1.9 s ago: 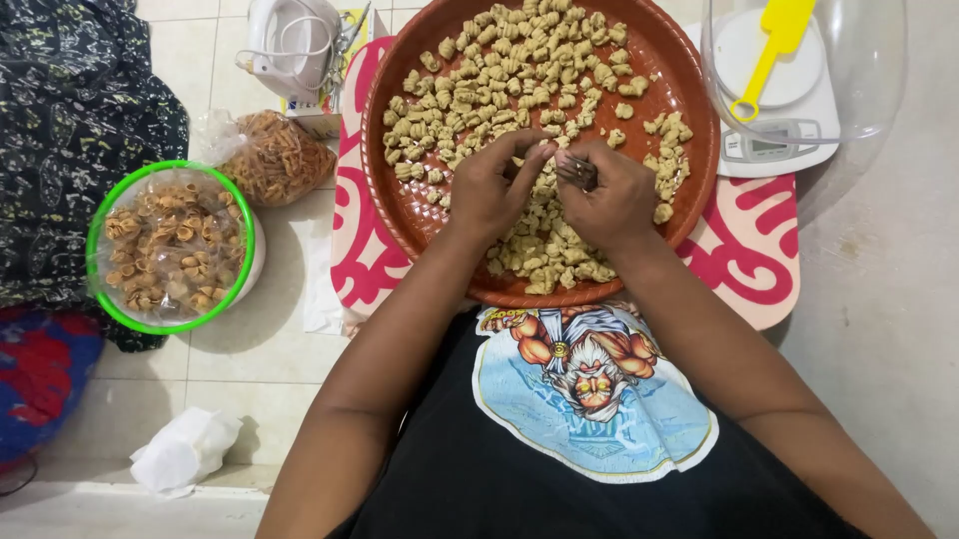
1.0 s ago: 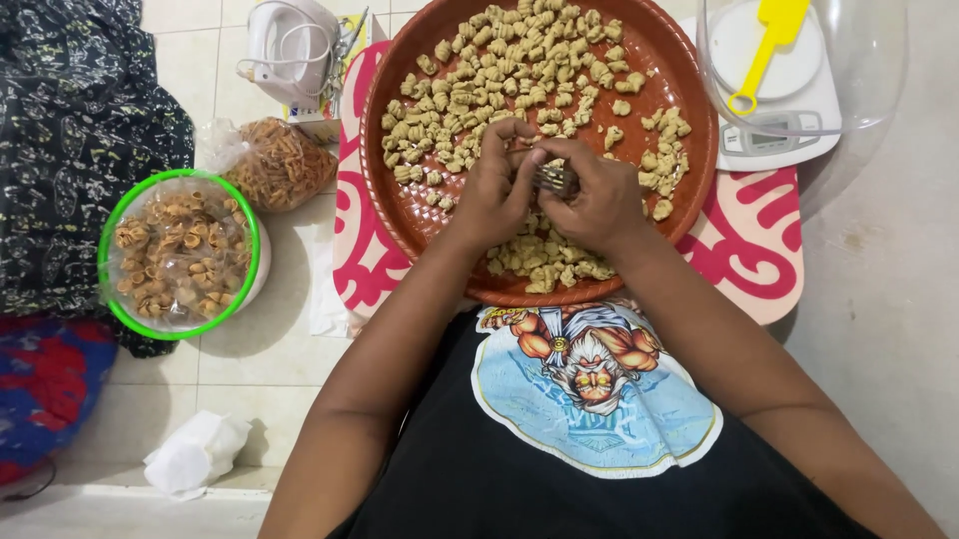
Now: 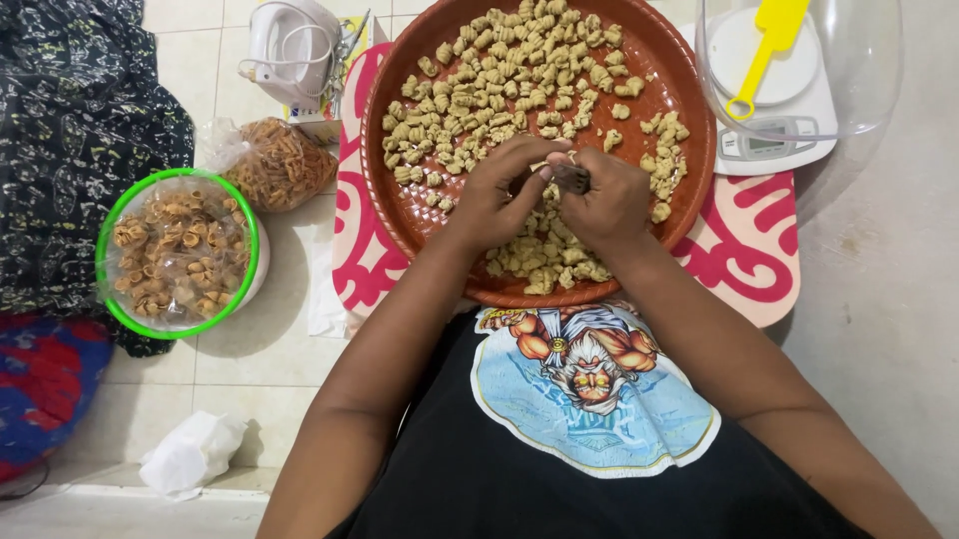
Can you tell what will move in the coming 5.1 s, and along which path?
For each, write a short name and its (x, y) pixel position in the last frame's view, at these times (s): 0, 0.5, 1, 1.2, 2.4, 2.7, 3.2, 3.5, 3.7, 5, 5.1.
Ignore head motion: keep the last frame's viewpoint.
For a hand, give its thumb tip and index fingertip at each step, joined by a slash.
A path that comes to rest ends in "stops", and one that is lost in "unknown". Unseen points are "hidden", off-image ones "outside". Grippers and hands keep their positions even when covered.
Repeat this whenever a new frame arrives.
small piece of pale dough: hidden hidden hidden (548, 145) hidden hidden hidden (543, 150) (535, 144) (550, 169) (552, 170)
left hand: (549, 166)/(567, 144) (545, 168)/(557, 157) (551, 163)/(552, 132) (539, 153)/(552, 123) (526, 145)/(543, 118) (536, 162)/(551, 148) (539, 168)/(544, 160) (545, 165)/(538, 167) (533, 150)/(538, 145) (533, 152)/(531, 126) (538, 156)/(534, 127)
right hand: (555, 153)/(571, 180) (552, 147)/(579, 152) (567, 150)/(562, 142) (561, 153)/(552, 131) (566, 161)/(568, 123) (564, 165)/(567, 124) (563, 161)/(566, 124) (564, 161)/(571, 123) (564, 164)/(569, 122) (542, 180)/(545, 149) (543, 181)/(546, 148)

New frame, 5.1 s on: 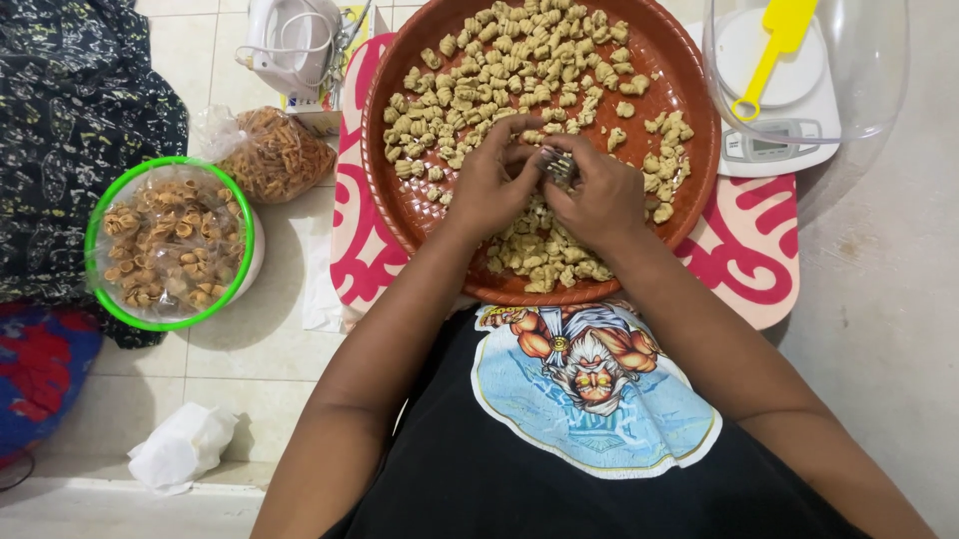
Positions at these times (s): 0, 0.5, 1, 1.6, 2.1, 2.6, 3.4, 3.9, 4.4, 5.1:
metal fork: (559, 168) (563, 172) (570, 178) (558, 176) (553, 186) (562, 180) (564, 172) (552, 165) (567, 145) (566, 143)
small piece of pale dough: (556, 166) (559, 167) (570, 175) (556, 167) hidden hidden hidden (546, 163) (523, 141) (526, 138)
left hand: (542, 151)/(540, 122) (541, 153)/(541, 127) (550, 169)/(552, 162) (528, 149)/(535, 173) (544, 151)/(534, 191) (536, 145)/(548, 164) (540, 170)/(563, 170) (529, 137)/(526, 163) (533, 137)/(530, 130) (537, 140)/(529, 137)
right hand: (546, 177)/(551, 144) (543, 171)/(549, 148) (553, 164)/(559, 160) (544, 164)/(547, 141) (537, 178)/(555, 163) (554, 166)/(562, 171) (539, 173)/(564, 159) (542, 177)/(551, 133) (561, 161)/(570, 122) (564, 160)/(571, 125)

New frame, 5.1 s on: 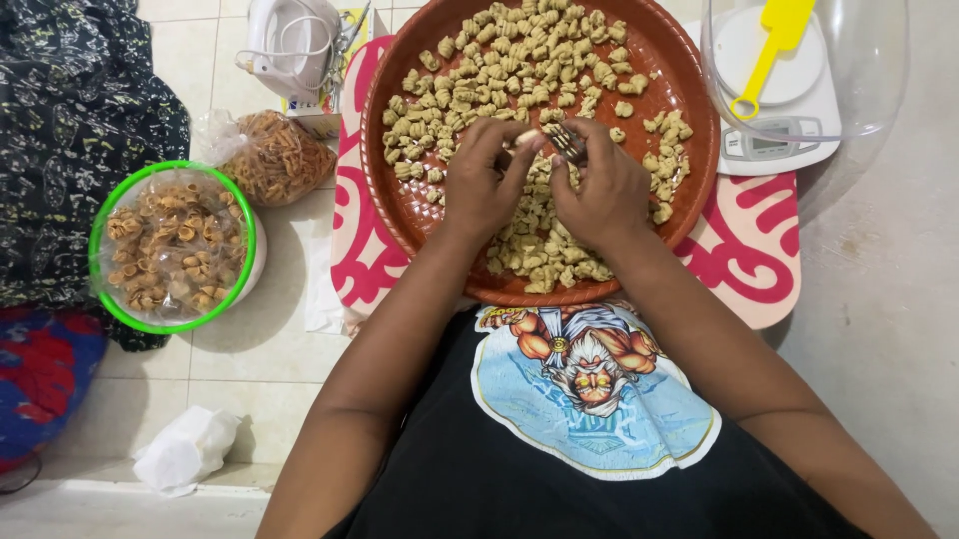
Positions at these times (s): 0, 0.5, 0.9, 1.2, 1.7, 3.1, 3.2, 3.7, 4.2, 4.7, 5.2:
metal fork: (566, 142) (567, 141) (571, 144) (571, 144) (570, 146) (562, 159) (564, 161) (561, 173) (579, 176) (582, 175) (581, 167)
small piece of pale dough: (526, 138) (534, 140) (542, 144) (541, 144) (537, 143) hidden hidden (554, 167) (560, 156) (555, 150) (554, 149)
left hand: (537, 139)/(529, 137) (539, 141)/(536, 144) (543, 148)/(541, 156) (517, 134)/(523, 161) (536, 149)/(534, 155) (536, 149)/(543, 138) (537, 150)/(541, 144) (535, 151)/(538, 157) (552, 165)/(555, 149) (538, 159)/(547, 154) (545, 160)/(547, 144)
right hand: (564, 159)/(571, 124) (562, 160)/(573, 127) (566, 159)/(572, 130) (565, 157)/(572, 131) (566, 158)/(573, 131) (551, 173)/(553, 143) (550, 170)/(553, 142) (543, 174)/(551, 146) (552, 160)/(563, 154) (559, 156)/(566, 142) (561, 152)/(565, 143)

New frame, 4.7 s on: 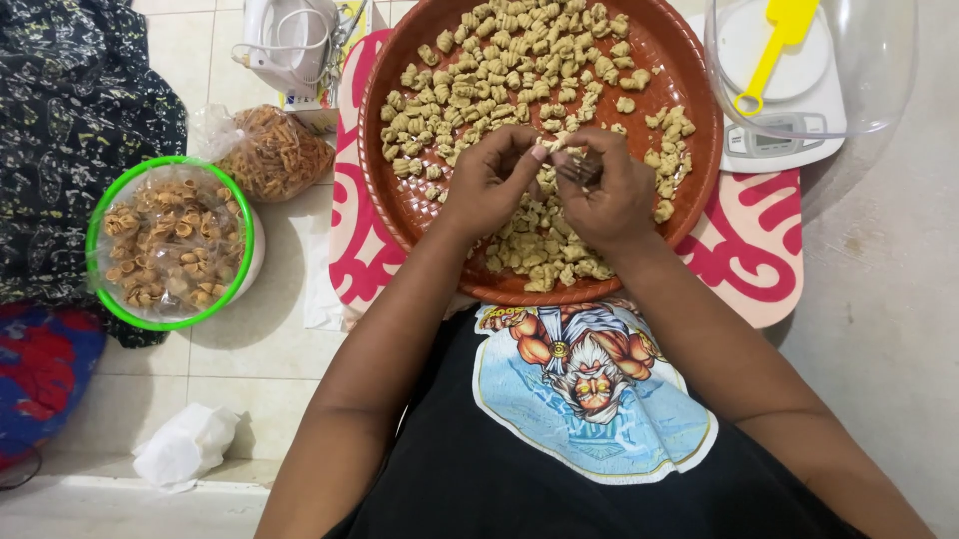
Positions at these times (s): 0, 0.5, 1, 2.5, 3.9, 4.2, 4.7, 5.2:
metal fork: (581, 169) (581, 161) (580, 163) (577, 159) (576, 157) (576, 159) (573, 152) (562, 141)
small piece of pale dough: (554, 144) (552, 143) (549, 146) hidden (532, 141) (538, 140) (548, 140) (552, 140)
left hand: (537, 153)/(546, 148) (544, 154)/(546, 138) (535, 150)/(549, 142) (540, 148)/(549, 138) (540, 143)/(531, 138) (517, 131)/(535, 107) (542, 143)/(535, 130) (551, 154)/(537, 133)

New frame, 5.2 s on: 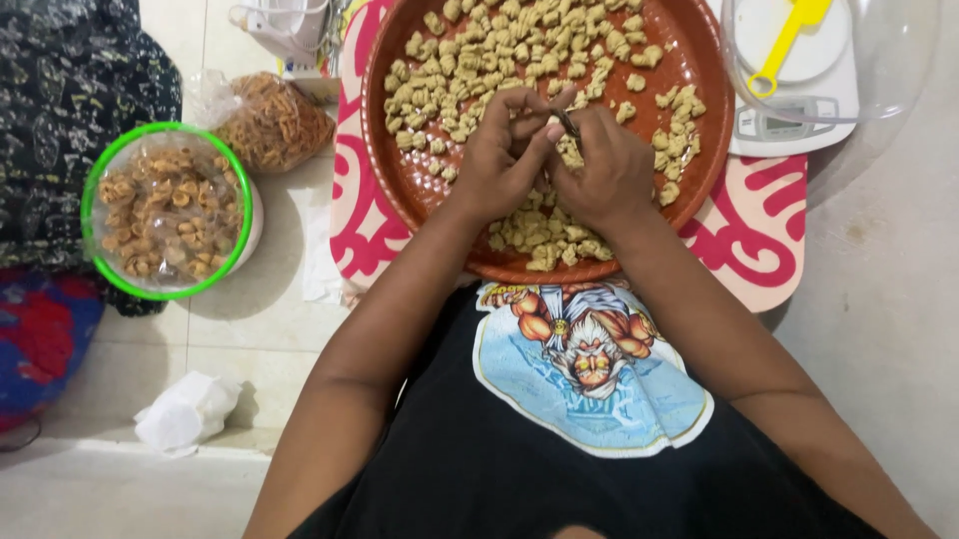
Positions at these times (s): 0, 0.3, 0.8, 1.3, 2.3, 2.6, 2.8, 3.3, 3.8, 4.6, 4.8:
metal fork: (566, 124) (580, 130) (573, 137) (560, 147) (539, 164) (542, 162) (545, 162) (555, 157) (553, 149) (575, 150) (577, 150)
small piece of pale dough: (556, 123) (566, 123) (552, 130) (539, 143) (517, 165) (520, 161) (521, 159) (530, 155) (529, 149) (554, 144) (555, 140)
left hand: (555, 137)/(541, 115) (557, 131)/(569, 103) (542, 113)/(568, 130) (549, 145)/(561, 132) (489, 89)/(478, 74) (584, 364)/(489, 298) (606, 360)/(556, 300) (534, 429)/(529, 389) (560, 408)/(570, 384) (594, 429)/(569, 411) (583, 413)/(571, 397)
right hand: (546, 131)/(569, 122) (567, 129)/(566, 119) (537, 139)/(559, 168) (556, 135)/(553, 176) (530, 178)/(539, 181) (530, 175)/(535, 173) (531, 175)/(536, 169) (540, 175)/(542, 168) (532, 173)/(538, 166) (541, 155)/(573, 169) (545, 147)/(578, 170)

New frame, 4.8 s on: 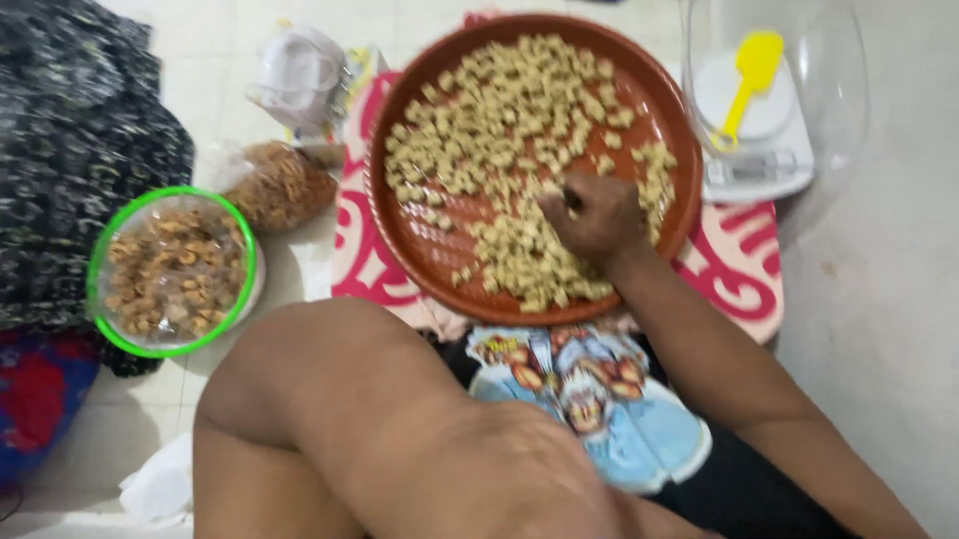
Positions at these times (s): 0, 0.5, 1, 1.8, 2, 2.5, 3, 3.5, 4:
metal fork: (571, 199) (588, 184) (580, 181) (568, 176) (565, 175) (576, 187) (558, 203) (552, 207) (543, 207)
small piece of pale dough: (551, 190) (563, 174) (574, 158) (552, 158) (551, 169) (554, 179) (550, 199) (545, 203) hidden
left hand: (581, 440)/(570, 425) (572, 172)/(567, 202) (562, 168)/(579, 152) (553, 166)/(553, 179) (543, 159)/(546, 179) (538, 192)/(550, 170) (542, 204)/(545, 193) (542, 210)/(533, 209) (536, 208)/(542, 187)
right hand: (542, 196)/(572, 216) (562, 172)/(571, 199) (574, 165)/(556, 164) (553, 180)/(562, 192) (551, 180)/(560, 184) (560, 192)/(585, 212) (568, 193)/(576, 222) (568, 197)/(578, 225) (558, 199)/(561, 215)

